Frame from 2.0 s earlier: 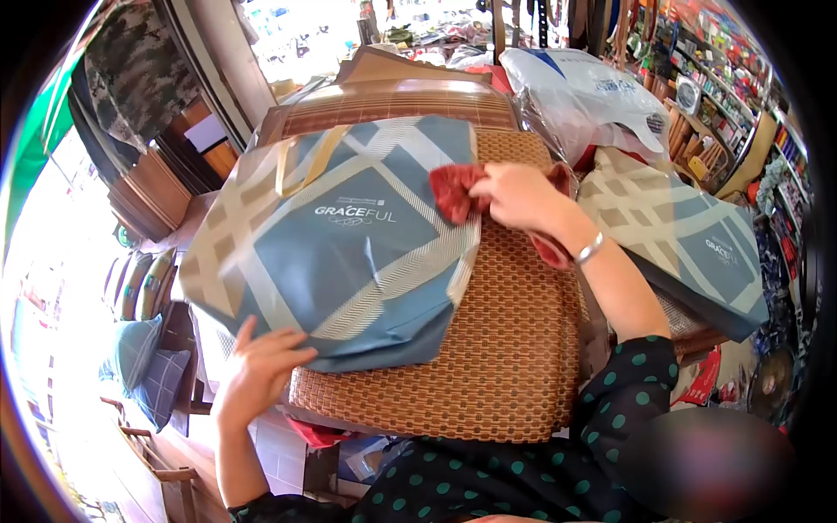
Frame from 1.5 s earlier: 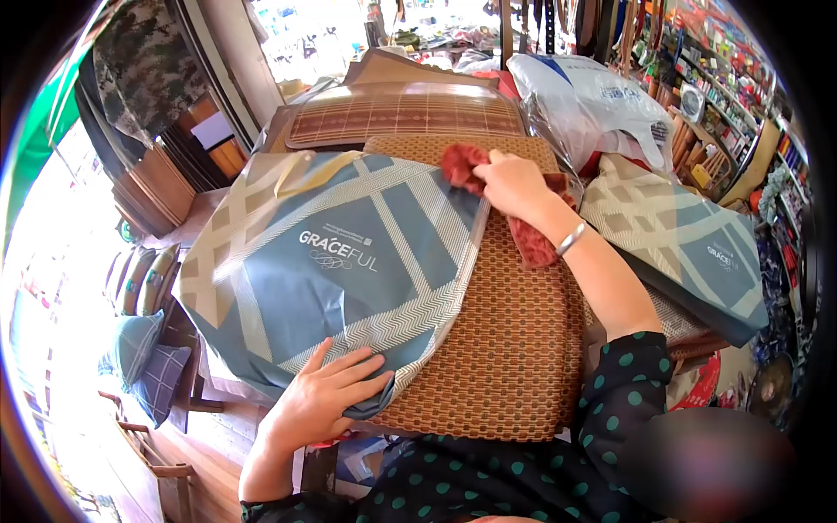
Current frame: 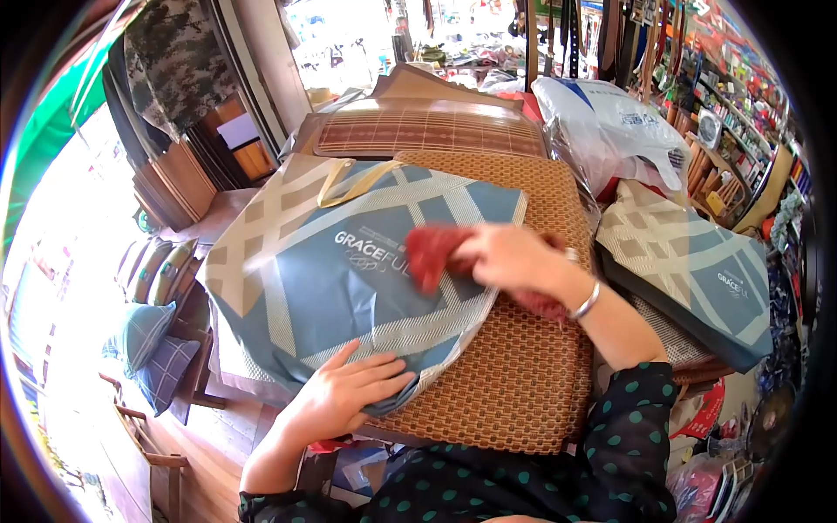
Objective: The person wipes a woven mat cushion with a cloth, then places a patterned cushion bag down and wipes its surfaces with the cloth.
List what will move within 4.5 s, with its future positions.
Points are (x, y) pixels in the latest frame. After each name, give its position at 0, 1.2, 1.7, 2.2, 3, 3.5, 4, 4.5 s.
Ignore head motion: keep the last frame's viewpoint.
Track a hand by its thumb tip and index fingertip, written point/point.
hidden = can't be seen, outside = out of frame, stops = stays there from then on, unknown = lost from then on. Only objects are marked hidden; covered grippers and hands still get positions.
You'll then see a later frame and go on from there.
red cleaning cloth: (464, 259) (602, 182) (441, 284) (448, 281) (439, 240) (405, 270) (378, 305) (369, 282)
blue and beige patterned cushion bag: (356, 272) (416, 154) (445, 235) (444, 236) (445, 261) (444, 254) (442, 254) (446, 264)
left hand: (360, 406)/(405, 376) (217, 190)/(245, 158) (338, 340)/(333, 321) (338, 348)/(343, 312) (424, 397)/(436, 373) (426, 401)/(439, 375) (434, 406)/(450, 384) (452, 422)/(462, 401)
right hand: (483, 263)/(463, 262) (604, 195)/(603, 155) (464, 296)/(442, 285) (481, 301)/(454, 291) (465, 256)/(438, 248) (428, 278)/(411, 274) (401, 312)/(384, 313) (404, 292)/(381, 299)

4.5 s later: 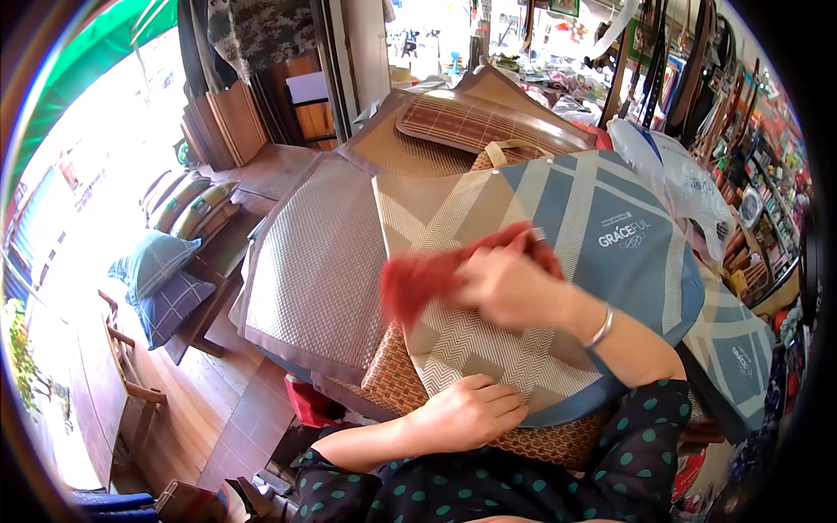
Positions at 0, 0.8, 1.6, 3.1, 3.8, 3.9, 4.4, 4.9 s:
red cleaning cloth: (451, 272) (428, 201) (551, 250) (623, 316) (554, 325) (553, 319) (553, 307) (542, 346)
blue and beige patterned cushion bag: (536, 275) (528, 292) (543, 289) (538, 272) (538, 272) (532, 273) (513, 281) (481, 287)
left hand: (504, 427)/(519, 409) (505, 434)/(515, 417) (511, 427)/(524, 409) (435, 368)/(460, 351) (399, 378)/(427, 381) (384, 379)/(409, 385) (332, 369)/(346, 379) (274, 299)/(268, 308)
right hand: (484, 291)/(459, 292) (433, 212)/(424, 212) (574, 287)/(557, 276) (624, 355)/(621, 339) (563, 351)/(553, 346) (565, 346)/(552, 339) (564, 332)/(553, 326) (571, 367)/(551, 358)

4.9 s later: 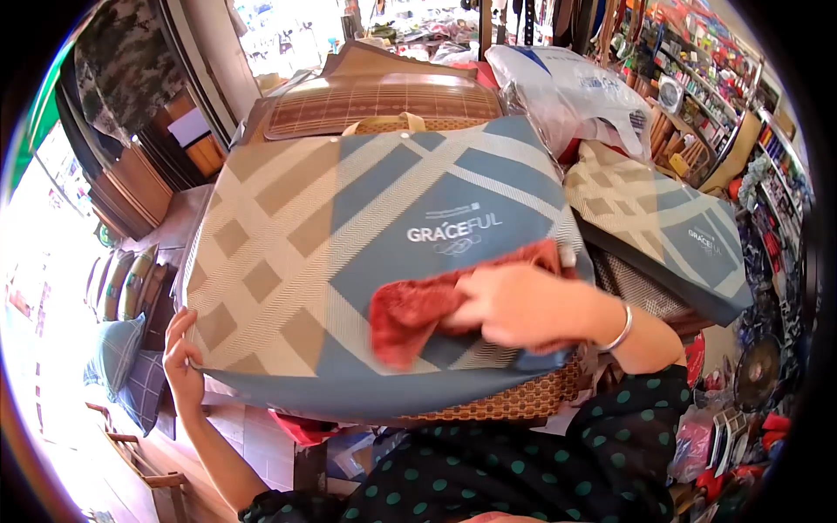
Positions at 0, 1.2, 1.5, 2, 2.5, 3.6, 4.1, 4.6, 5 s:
red cleaning cloth: (445, 303) (433, 195) (407, 228) (381, 186) (383, 171) (429, 246) (391, 234) (384, 226) (391, 161)
blue and beige patterned cushion bag: (379, 261) (336, 282) (331, 282) (322, 280) (324, 279) (330, 215) (306, 214) (292, 228) (290, 226)
left hand: (196, 346)/(194, 357) (369, 435)/(427, 399) (371, 434)/(426, 399) (373, 433)/(426, 395) (384, 432)/(436, 393) (408, 314)/(418, 270) (396, 241)/(407, 231) (368, 220)/(376, 210) (371, 225)/(374, 230)
right hand: (486, 315)/(460, 312) (461, 212)/(436, 208) (427, 260)/(402, 258) (409, 213)/(389, 210) (407, 199)/(385, 196) (481, 290)/(450, 281) (433, 262)/(414, 254) (413, 219)/(396, 215) (429, 197)/(407, 180)

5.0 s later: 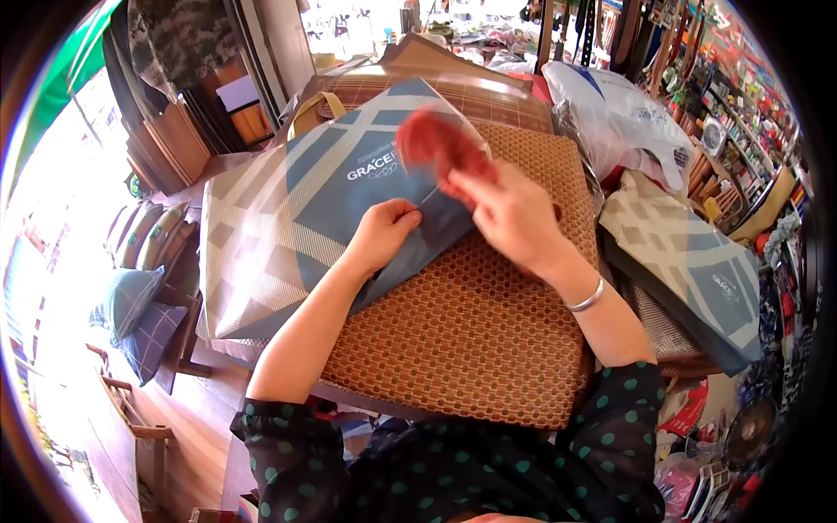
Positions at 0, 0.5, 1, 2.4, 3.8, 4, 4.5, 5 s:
red cleaning cloth: (451, 157) (446, 177) (470, 157) (463, 189) (475, 171) (485, 146) (463, 167) (459, 179)
blue and beige patterned cushion bag: (337, 203) (360, 190) (365, 185) (382, 170) (400, 160) (397, 160) (421, 151) (429, 142)
left hand: (419, 216)/(419, 221) (444, 187)/(451, 184) (447, 193)/(448, 179) (436, 240)/(429, 230) (419, 226)/(416, 215) (415, 216)/(413, 206) (437, 209)/(437, 203) (447, 210)/(447, 189)
right hand: (482, 198)/(464, 177) (464, 190)/(449, 176) (476, 178)/(468, 162) (478, 199)/(466, 195) (484, 188)/(475, 183) (491, 179)/(479, 172) (480, 189)/(469, 185) (474, 198)/(460, 189)

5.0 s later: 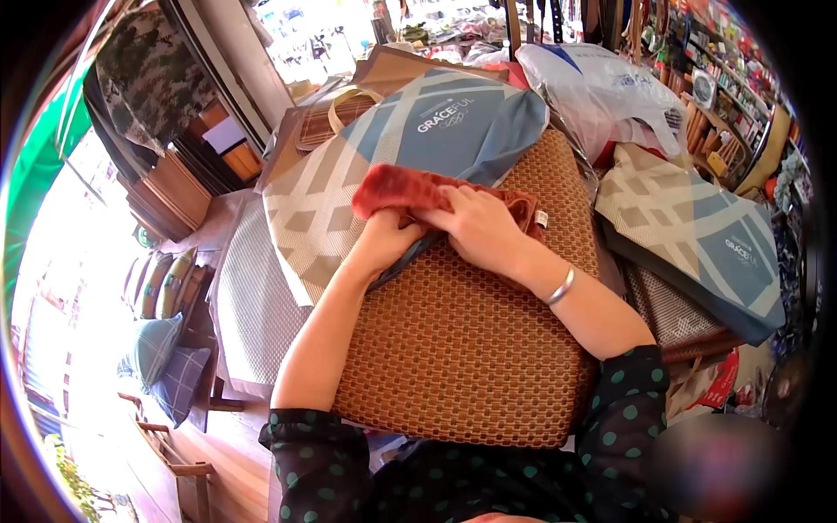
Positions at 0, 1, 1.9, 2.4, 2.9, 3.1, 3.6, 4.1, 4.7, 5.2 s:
red cleaning cloth: (429, 196) (410, 231) (400, 251) (400, 245) (435, 189) (436, 181) (437, 185) (459, 203) (403, 276) (416, 267)
blue and beige patterned cushion bag: (395, 163) (398, 173) (395, 174) (392, 179) stops
left hand: (424, 230)/(423, 206) (400, 235)/(406, 224) (402, 250)/(413, 224) (396, 250)/(401, 214) (388, 280)/(388, 239) (376, 278)/(380, 255) (362, 268)/(362, 255) (371, 251)/(374, 246) (376, 251)/(385, 236) (378, 251)/(387, 237)
right hand: (448, 214)/(432, 207) (435, 238)/(414, 237) (426, 255)/(407, 252) (431, 250)/(410, 247) (454, 218)/(437, 208) (463, 207)/(444, 193) (463, 202)/(429, 168) (464, 203)/(448, 195) (421, 273)/(400, 270) (429, 259)/(416, 258)

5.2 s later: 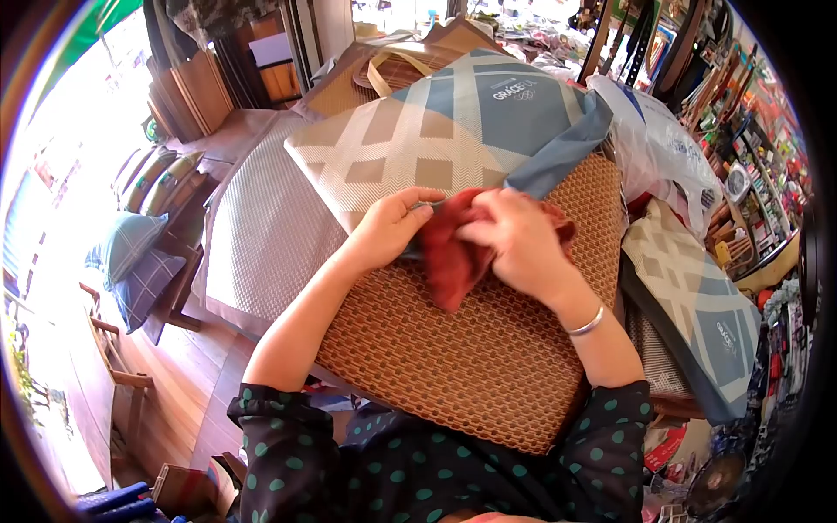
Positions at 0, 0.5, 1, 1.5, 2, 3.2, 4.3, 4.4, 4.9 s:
red cleaning cloth: (468, 238) (532, 193) (554, 187) (529, 196) (483, 208) (562, 169) (457, 171) (443, 215) (484, 223)
blue and beige patterned cushion bag: (445, 144) (460, 154) (465, 171) (468, 185) (493, 197) (510, 184) (505, 157) stops
left hand: (430, 208)/(440, 198) (423, 233)/(432, 225) (391, 297)/(424, 291) (393, 317)/(423, 316) (394, 323)/(416, 326) (501, 336)/(500, 283) (517, 323)/(533, 271) (515, 328)/(529, 279) (516, 320)/(535, 271)
right hand: (484, 235)/(471, 229) (538, 191)/(521, 178) (554, 183)/(542, 177) (527, 190)/(510, 188) (501, 212)/(469, 200) (561, 173)/(549, 149) (509, 177)/(471, 147) (475, 204)/(437, 189) (521, 214)/(483, 193)

